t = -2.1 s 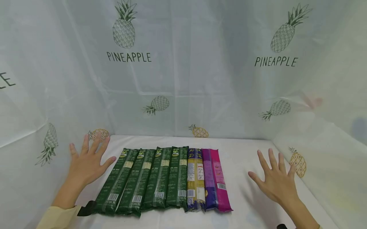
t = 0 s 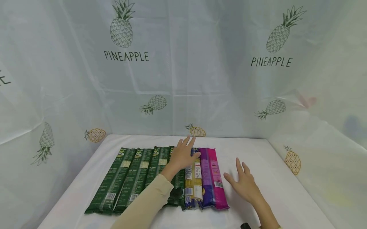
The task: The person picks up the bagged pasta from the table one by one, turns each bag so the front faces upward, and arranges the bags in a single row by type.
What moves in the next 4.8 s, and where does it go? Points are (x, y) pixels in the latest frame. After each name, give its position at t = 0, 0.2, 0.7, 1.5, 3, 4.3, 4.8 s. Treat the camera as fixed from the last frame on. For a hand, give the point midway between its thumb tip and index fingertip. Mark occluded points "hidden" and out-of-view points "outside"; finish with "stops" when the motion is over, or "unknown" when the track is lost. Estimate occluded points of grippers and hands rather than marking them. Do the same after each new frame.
pink and purple pasta bag: (212, 177) (212, 177) (212, 177) (212, 177) (213, 174) (211, 167) (212, 166)
left hand: (199, 146) (202, 146) (205, 148) (208, 156) (209, 153) (207, 146) (211, 145)
right hand: (233, 168) (233, 169) (224, 177) (218, 188) (218, 186) (219, 175) (218, 175)

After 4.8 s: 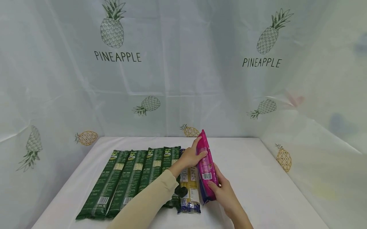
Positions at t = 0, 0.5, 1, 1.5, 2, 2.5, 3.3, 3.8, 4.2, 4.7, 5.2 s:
pink and purple pasta bag: (206, 165) (207, 166) (206, 162) (208, 163) (208, 163) (207, 164) (206, 165) (208, 166) (206, 165) (207, 168) (216, 171)
right hand: (213, 174) (213, 173) (216, 169) (215, 170) (214, 171) (211, 172) (214, 173) (214, 173) (213, 173) (213, 176) (224, 179)

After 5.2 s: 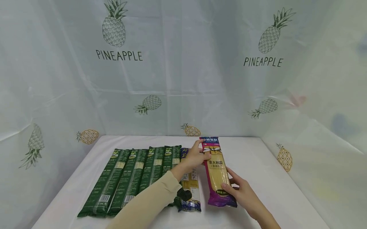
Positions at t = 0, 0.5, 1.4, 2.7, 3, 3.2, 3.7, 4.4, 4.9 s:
pink and purple pasta bag: (217, 170) (227, 172) (238, 175) stops
left hand: (209, 148) (219, 152) (229, 160) (228, 162) (228, 160) (227, 159) (225, 162) (195, 145) (186, 151)
right hand: (225, 178) (238, 181) (249, 184) (248, 183) (248, 182) (249, 183) (243, 181) (215, 185) (199, 187)

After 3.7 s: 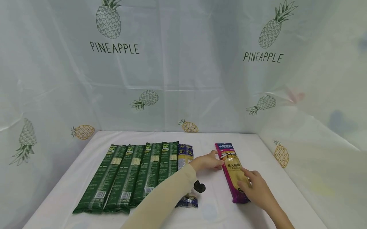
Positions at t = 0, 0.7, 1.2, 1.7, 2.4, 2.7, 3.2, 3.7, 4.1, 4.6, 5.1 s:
blue and yellow pasta bag: (185, 170) (185, 170) (185, 170) (185, 170) (189, 174) (189, 174) (189, 173) (191, 163) (192, 165) stops
left hand: (222, 159) (193, 142) (183, 147) (184, 151) (188, 152) (189, 153) (188, 150) (186, 140) (188, 141) (190, 142) (193, 142)
right hand: (241, 178) (213, 182) (196, 184) (189, 186) (192, 185) (192, 185) (191, 184) (199, 169) stops

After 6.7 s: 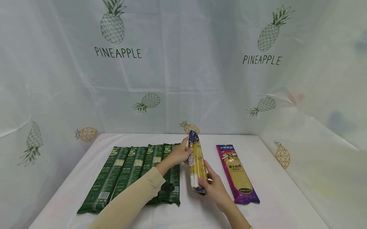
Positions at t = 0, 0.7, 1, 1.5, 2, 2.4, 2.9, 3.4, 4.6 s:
blue and yellow pasta bag: (197, 163) (196, 164) (195, 164) (195, 165) (196, 164) (195, 163) (194, 165) (194, 165) (213, 171)
left hand: (192, 143) (195, 145) (192, 143) (191, 144) (192, 144) (191, 142) (190, 144) (189, 143) (207, 151)
right hand: (203, 171) (199, 172) (200, 170) (203, 173) (203, 171) (201, 172) (198, 173) (202, 174) (220, 180)

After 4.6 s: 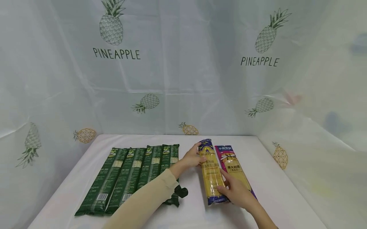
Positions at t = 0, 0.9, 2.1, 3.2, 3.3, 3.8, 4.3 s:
blue and yellow pasta bag: (212, 171) (218, 175) stops
left hand: (206, 151) (212, 158) (211, 157) (194, 153) (187, 150) (167, 148) (165, 151)
right hand: (219, 181) (226, 183) (226, 184) (208, 188) (203, 189) (182, 185) (171, 185)

